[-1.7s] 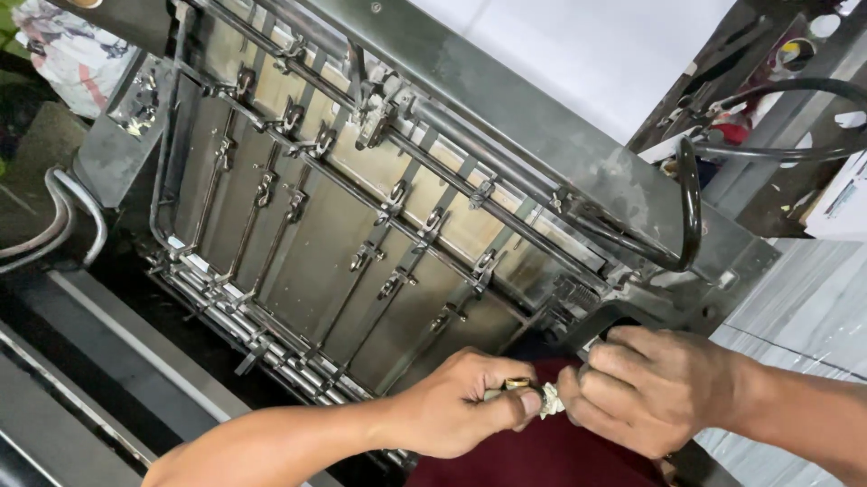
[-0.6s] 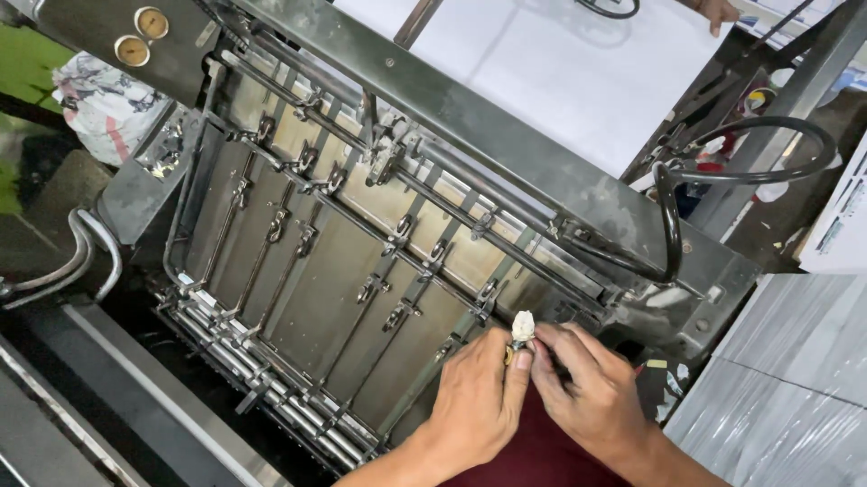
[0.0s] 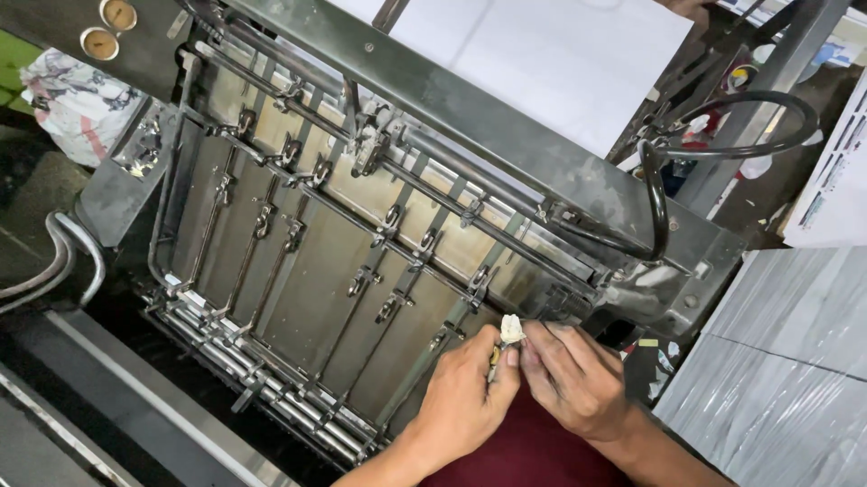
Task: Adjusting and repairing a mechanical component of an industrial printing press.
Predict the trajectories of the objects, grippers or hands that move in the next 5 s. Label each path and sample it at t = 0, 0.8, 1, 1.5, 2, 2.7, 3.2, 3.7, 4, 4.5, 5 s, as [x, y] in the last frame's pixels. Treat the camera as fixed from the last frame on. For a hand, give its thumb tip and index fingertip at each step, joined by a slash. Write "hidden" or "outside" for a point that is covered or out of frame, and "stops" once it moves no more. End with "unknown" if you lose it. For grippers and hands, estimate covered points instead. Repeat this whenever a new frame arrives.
small metal and brass fitting: [500, 353] [510, 355] [509, 345] [520, 365] [524, 386] [536, 457] [524, 404] [520, 412] [517, 413] [522, 417] [517, 432]
wad of off-white tape: [512, 329] hidden hidden hidden [537, 379] [563, 453] [538, 397] [537, 413] [539, 416] [543, 421] [538, 441]
left hand: [517, 354]/[499, 353] [493, 374]/[493, 360] [490, 375]/[492, 358] [499, 382]/[501, 377] [518, 392]/[505, 385] [538, 481]/[523, 453] [517, 396]/[526, 429] [527, 422]/[516, 436] [531, 426]/[520, 440] [526, 424]/[518, 446] [521, 441]/[502, 464]
right hand: [532, 337]/[533, 324] [520, 363]/[513, 338] [520, 362]/[514, 337] [530, 374]/[533, 356] [541, 382]/[538, 359] [556, 477]/[560, 444] [535, 412]/[522, 386] [541, 431]/[546, 403] [544, 445]/[546, 416] [556, 434]/[539, 408] [558, 441]/[538, 436]

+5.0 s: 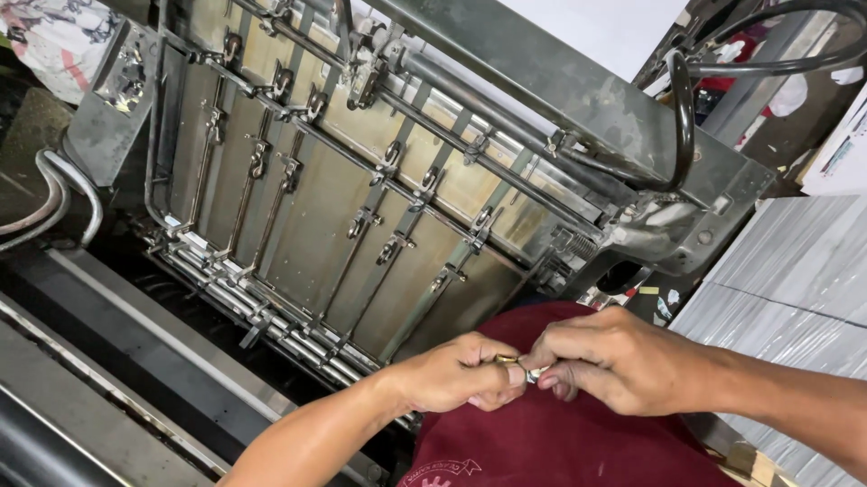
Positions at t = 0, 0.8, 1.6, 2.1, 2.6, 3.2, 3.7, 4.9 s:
small metal and brass fitting: [516, 365] [512, 338] [529, 375] [524, 377] [514, 345] [499, 323] [498, 308] [518, 330]
wad of off-white tape: [536, 373] hidden [551, 385] [558, 372] hidden hidden hidden hidden
left hand: [519, 374]/[499, 395] [516, 352]/[501, 368] [525, 396]/[528, 404] [528, 400]/[520, 392] [516, 362]/[497, 344] [522, 334]/[514, 323] [497, 314]/[510, 298] [509, 339]/[510, 300]
right hand: [557, 373]/[537, 369] [577, 363]/[536, 334] [575, 406]/[575, 386] [565, 385]/[574, 388] [545, 361]/[534, 321] [561, 320]/[551, 340] [610, 312]/[600, 297] [540, 340]/[540, 330]

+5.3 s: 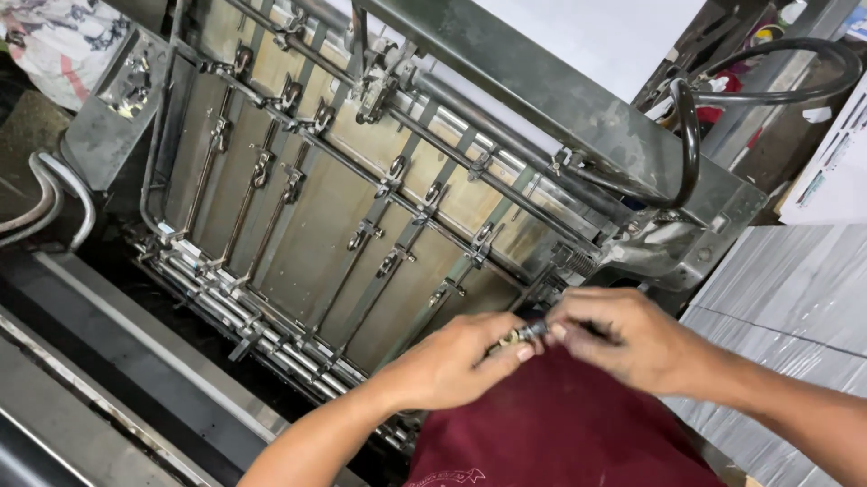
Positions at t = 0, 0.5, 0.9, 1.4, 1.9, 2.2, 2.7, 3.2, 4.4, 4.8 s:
small metal and brass fitting: [523, 334] [505, 334] [501, 330] [509, 354] [494, 328] [495, 324] [488, 329] [503, 349] [500, 322] [510, 335]
left hand: [525, 357]/[522, 348] [521, 350]/[517, 364] [521, 343]/[505, 362] [516, 367]/[511, 374] [499, 337]/[510, 321] [500, 334]/[503, 308] [495, 342]/[482, 322] [504, 361]/[497, 345] [501, 340]/[490, 303] [503, 346]/[497, 326]
right hand: [563, 339]/[560, 332] [536, 348]/[517, 320] [542, 353]/[515, 306] [561, 310]/[568, 303] [524, 346]/[508, 318] [523, 340]/[514, 318] [542, 338]/[508, 308] [529, 358]/[538, 339] [525, 328]/[521, 316] [528, 341]/[522, 344]

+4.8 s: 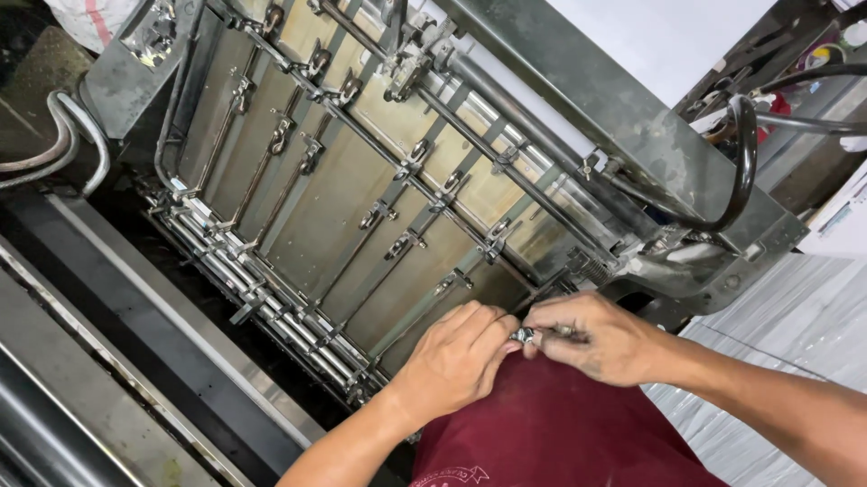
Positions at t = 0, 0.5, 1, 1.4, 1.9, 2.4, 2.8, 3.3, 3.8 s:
small metal and brass fitting: [524, 335] [527, 354] [519, 313] [517, 253] [520, 262] [540, 387] [539, 444] [541, 459] [582, 477]
left hand: [516, 347]/[513, 326] [515, 350]/[529, 368] [507, 312]/[530, 334] [523, 257]/[516, 262] [527, 262]/[516, 258] [545, 394]/[535, 389] [548, 457]/[539, 450] [546, 475]/[541, 466] [579, 481]/[586, 469]
right hand: [540, 343]/[533, 346] [550, 361]/[550, 363] [542, 319]/[537, 297] [534, 252]/[539, 233] [539, 265]/[538, 245] [556, 387]/[558, 376] [555, 443]/[557, 433] [558, 455]/[561, 446] [607, 471]/[590, 456]

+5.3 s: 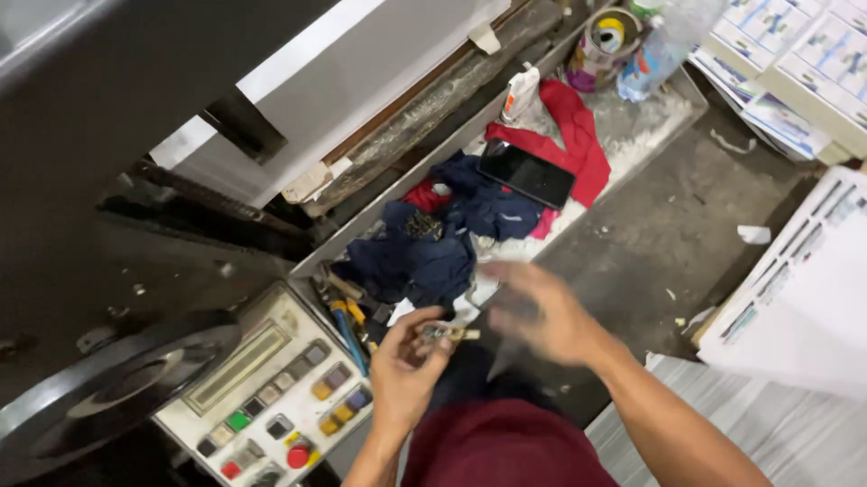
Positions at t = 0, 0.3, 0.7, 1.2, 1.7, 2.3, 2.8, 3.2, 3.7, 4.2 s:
small metal and brass fitting: [439, 333] [525, 268] [633, 185] [618, 193] [552, 248] [499, 342] hidden hidden hidden [448, 302]
bundle of navy and black rags: [406, 260] [406, 260] [406, 260] [406, 260] [406, 260] [392, 268] [368, 178] [376, 154] [388, 279] [388, 279]
smaller navy rag: [490, 203] [490, 203] [490, 203] [490, 203] [490, 203] [490, 203] [490, 203] [490, 203] [463, 186] [469, 181]
left hand: [445, 343]/[433, 316] [531, 275]/[527, 259] [635, 195]/[623, 183] [621, 196]/[613, 189] [550, 256]/[538, 256] [493, 350]/[481, 344] [470, 311]/[438, 288] [455, 283]/[426, 278] [435, 312]/[411, 308] [461, 299]/[438, 295]
right hand: [492, 316]/[483, 271] [565, 280]/[543, 242] [669, 185]/[639, 159] [638, 187]/[616, 188] [563, 245]/[547, 246] [455, 276]/[395, 270] [377, 185]/[343, 162] [381, 151]/[354, 126] [494, 234]/[461, 231] [480, 215]/[454, 225]

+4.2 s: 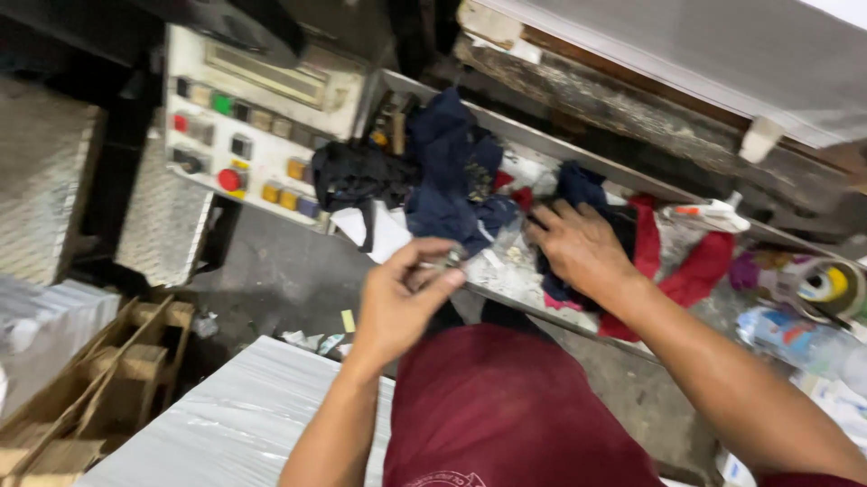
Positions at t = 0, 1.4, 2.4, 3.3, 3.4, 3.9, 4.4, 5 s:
small metal and brass fitting: [444, 261] [417, 299] [440, 296] [441, 291] stops
smaller navy rag: [580, 210] [538, 242] stops
left hand: [455, 273]/[446, 247] [426, 293]/[422, 273] [449, 283]/[442, 284] stops
right hand: [549, 241]/[525, 218] [548, 203]/[538, 189] [467, 293]/[453, 279] [480, 295]/[457, 275] [481, 300]/[455, 277] [466, 290]/[447, 273] [468, 297]/[448, 280] [462, 280]/[457, 268]

